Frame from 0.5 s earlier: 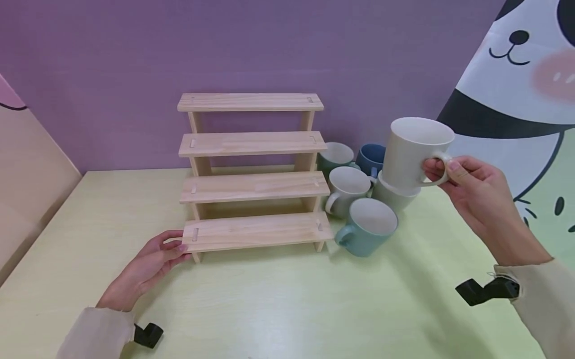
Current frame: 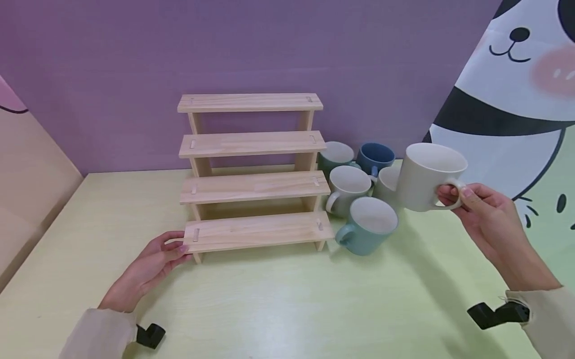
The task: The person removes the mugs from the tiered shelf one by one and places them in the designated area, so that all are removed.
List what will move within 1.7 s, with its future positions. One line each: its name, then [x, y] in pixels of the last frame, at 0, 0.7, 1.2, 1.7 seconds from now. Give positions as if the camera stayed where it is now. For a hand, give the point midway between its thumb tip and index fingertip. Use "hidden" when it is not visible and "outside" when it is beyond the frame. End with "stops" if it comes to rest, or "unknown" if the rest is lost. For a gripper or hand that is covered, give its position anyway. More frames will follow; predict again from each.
white ceramic mug: [430, 177] [437, 202] [427, 215] [417, 219]
right hand: [459, 189] [471, 220] [461, 233] [449, 236]

